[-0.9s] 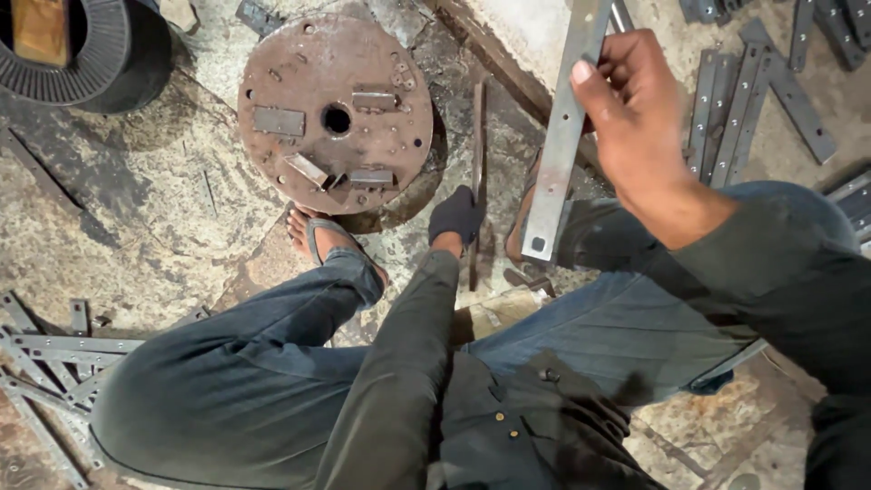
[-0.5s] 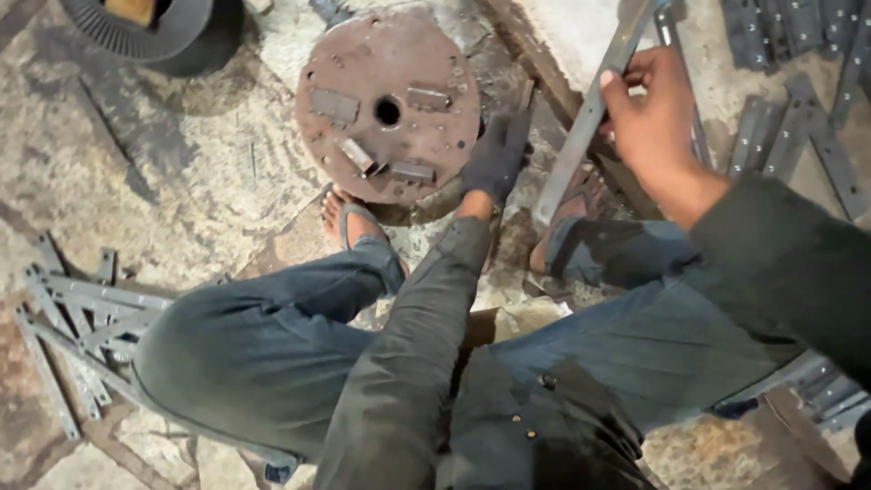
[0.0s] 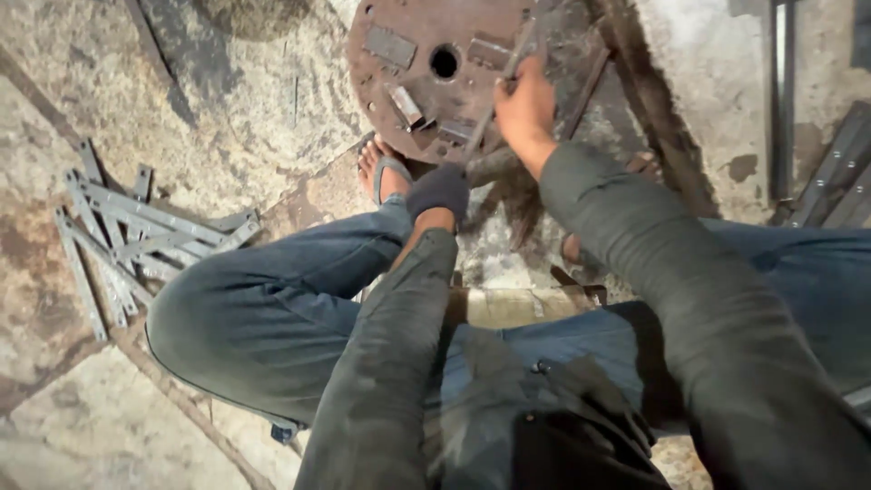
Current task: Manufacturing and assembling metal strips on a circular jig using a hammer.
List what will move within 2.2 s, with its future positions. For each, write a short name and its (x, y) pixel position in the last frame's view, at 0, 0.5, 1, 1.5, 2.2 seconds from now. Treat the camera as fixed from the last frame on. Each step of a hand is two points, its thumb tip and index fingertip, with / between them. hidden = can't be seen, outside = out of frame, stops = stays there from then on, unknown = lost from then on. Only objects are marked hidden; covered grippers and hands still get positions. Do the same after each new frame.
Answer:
flat metal strip with holes: (501, 90) (466, 95) (468, 78) (471, 74) (467, 86)
blue-headed hammer with steel handle: (781, 84) (781, 84) (727, 19) (544, 60) (505, 57)
left hand: (466, 175)/(459, 178) (442, 170)/(430, 176) (455, 142)/(439, 150) (452, 147)/(441, 151) (451, 148)/(445, 149)
right hand: (499, 80)/(517, 72) (691, 64)/(744, 43) (707, 71)/(743, 66) (561, 138)/(576, 160) (527, 125)/(548, 142)

